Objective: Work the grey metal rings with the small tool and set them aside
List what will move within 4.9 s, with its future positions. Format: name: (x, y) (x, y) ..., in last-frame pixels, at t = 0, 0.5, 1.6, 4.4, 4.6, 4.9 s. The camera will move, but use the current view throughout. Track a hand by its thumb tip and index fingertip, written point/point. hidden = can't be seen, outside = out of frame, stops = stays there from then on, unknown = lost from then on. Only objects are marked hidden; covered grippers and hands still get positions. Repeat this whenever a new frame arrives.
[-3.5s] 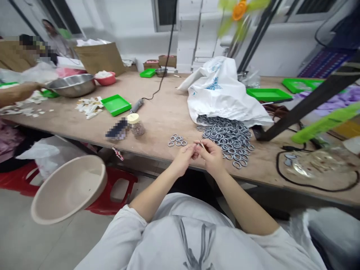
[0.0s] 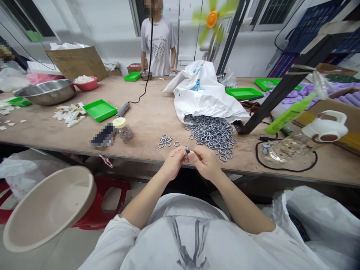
small thin hand tool: (196, 154) (197, 154) (193, 141) hidden (258, 129) (205, 142)
beige plastic basin: (49, 208) (49, 208) (49, 208) hidden (123, 78) (123, 78)
grey metal ring: (187, 151) (191, 152) (173, 141) stops
grey metal ring: hidden hidden (186, 144) (272, 117) (246, 131) (197, 142)
left hand: (189, 148)/(186, 154) (192, 153)/(190, 162) (187, 141)/(187, 148) unknown
right hand: (188, 153)/(191, 161) (190, 152)/(188, 151) (187, 142)/(187, 146) (271, 104)/(262, 117) (244, 126)/(239, 130) (198, 140)/(196, 140)

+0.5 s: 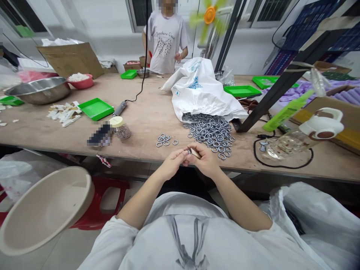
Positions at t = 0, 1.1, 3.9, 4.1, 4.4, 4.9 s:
small thin hand tool: (195, 153) (192, 140) hidden (256, 127) (204, 140) (206, 140)
beige plastic basin: (46, 210) (46, 210) hidden (118, 76) stops
grey metal ring: (189, 151) (172, 140) stops
grey metal ring: hidden (185, 143) (270, 115) (244, 129) (195, 141) (197, 148)
left hand: (190, 152)/(188, 161) (185, 139)/(185, 147) unknown
right hand: (189, 151)/(187, 150) (185, 141)/(186, 145) (270, 102)/(260, 115) (242, 124)/(237, 128) (196, 139)/(194, 139) (201, 138)/(195, 145)

